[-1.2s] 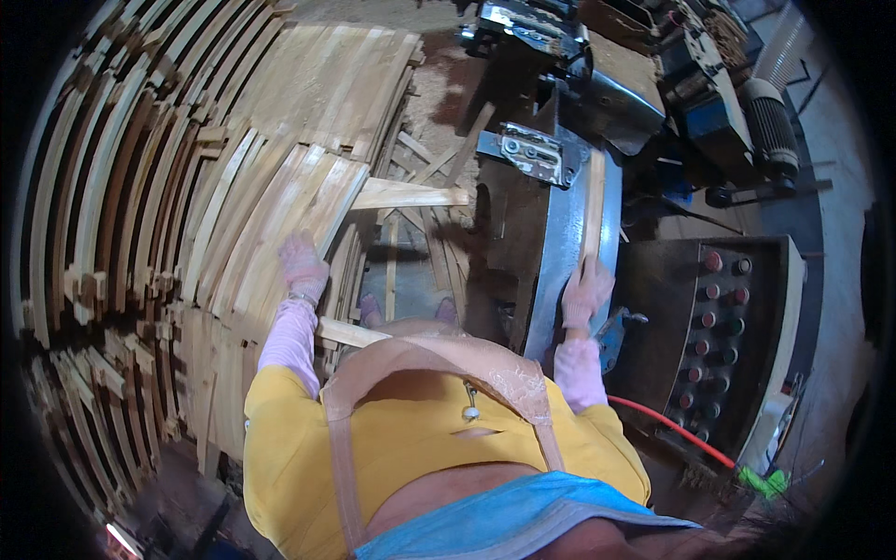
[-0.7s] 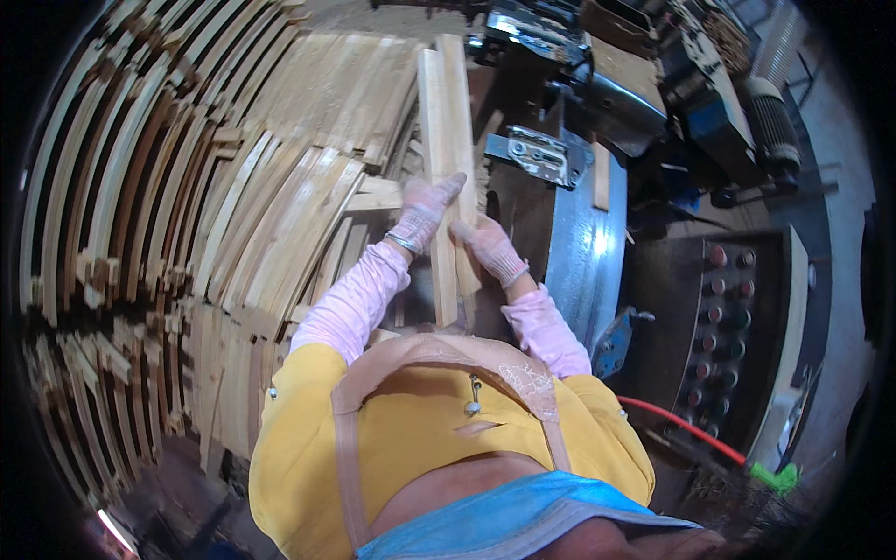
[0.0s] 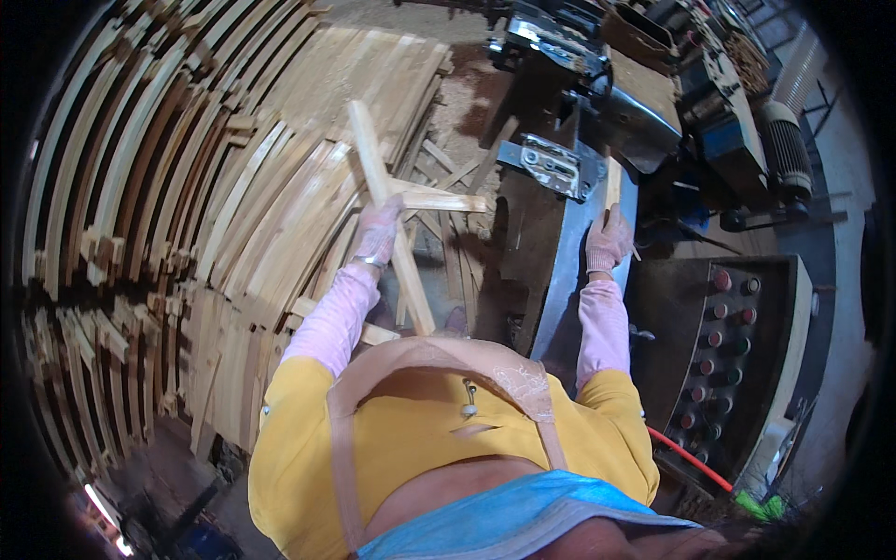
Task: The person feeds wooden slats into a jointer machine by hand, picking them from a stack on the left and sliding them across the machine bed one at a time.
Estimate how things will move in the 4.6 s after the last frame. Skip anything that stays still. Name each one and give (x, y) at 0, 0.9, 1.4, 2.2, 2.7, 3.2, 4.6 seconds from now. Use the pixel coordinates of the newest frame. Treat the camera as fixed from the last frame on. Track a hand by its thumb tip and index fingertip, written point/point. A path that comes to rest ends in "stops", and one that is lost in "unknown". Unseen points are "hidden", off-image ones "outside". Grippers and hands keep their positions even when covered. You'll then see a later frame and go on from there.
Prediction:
pale wooden slat: (389, 217) (611, 202) (609, 176) hidden hidden hidden hidden
pale wooden slat: (316, 224) (341, 205) (552, 209) (607, 181) hidden hidden hidden
pale wooden slat: (302, 220) (323, 206) (470, 202) (451, 184) (605, 222) (608, 191) hidden
pale wooden slat: hidden hidden (306, 230) (306, 230) (316, 212) (460, 157) hidden
pale wooden slat: hidden hidden (292, 224) (292, 224) (301, 207) (439, 183) (603, 231)
left hand: (396, 196)/(397, 206) (336, 239)/(318, 212) (491, 201)/(482, 197) (455, 177)/(448, 173) (306, 249)/(291, 226) (458, 185)/(454, 186) (293, 240)/(278, 211)
right hand: (601, 214)/(611, 208) (601, 232)/(606, 227) (546, 258)/(549, 250) (475, 223)/(474, 207) (593, 276)/(599, 266) (468, 228)/(467, 215) (588, 290)/(601, 275)

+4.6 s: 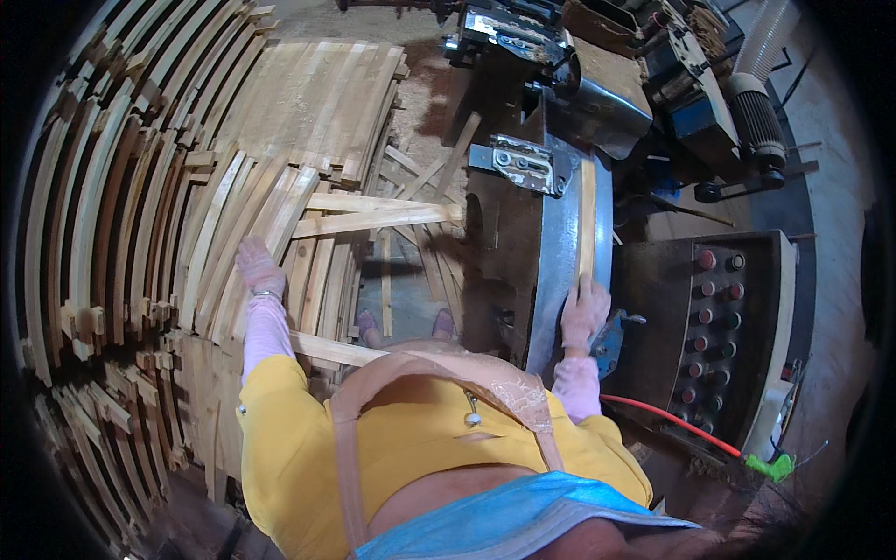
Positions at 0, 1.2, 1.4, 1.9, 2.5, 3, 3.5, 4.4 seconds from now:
pale wooden slat: (280, 235) (591, 193) (584, 214) (584, 214) hidden hidden hidden hidden
pale wooden slat: (263, 232) (379, 223) (398, 196) (583, 258) (582, 197) hidden hidden hidden
pale wooden spacer slat: (378, 218) (378, 218) (378, 218) (378, 218) (348, 216) (371, 259) (584, 278) (678, 240)
pale wooden spacer slat: (371, 203) (371, 203) (371, 203) (371, 203) (335, 197) (360, 226) (591, 267) (601, 218)
left hand: (273, 266)/(254, 237) (388, 215)/(386, 220) (408, 182)/(415, 190) (282, 248)/(259, 225) (271, 252)/(264, 226) (276, 248)/(261, 228) (266, 260)/(251, 236) (314, 232)/(298, 192)
right hand: (574, 288)/(587, 273) (579, 222)/(587, 216) (490, 202)/(490, 186) (571, 322)/(584, 308) (458, 226)/(457, 197) (462, 283)/(462, 258) (560, 336)/(583, 327) (590, 253)/(621, 252)

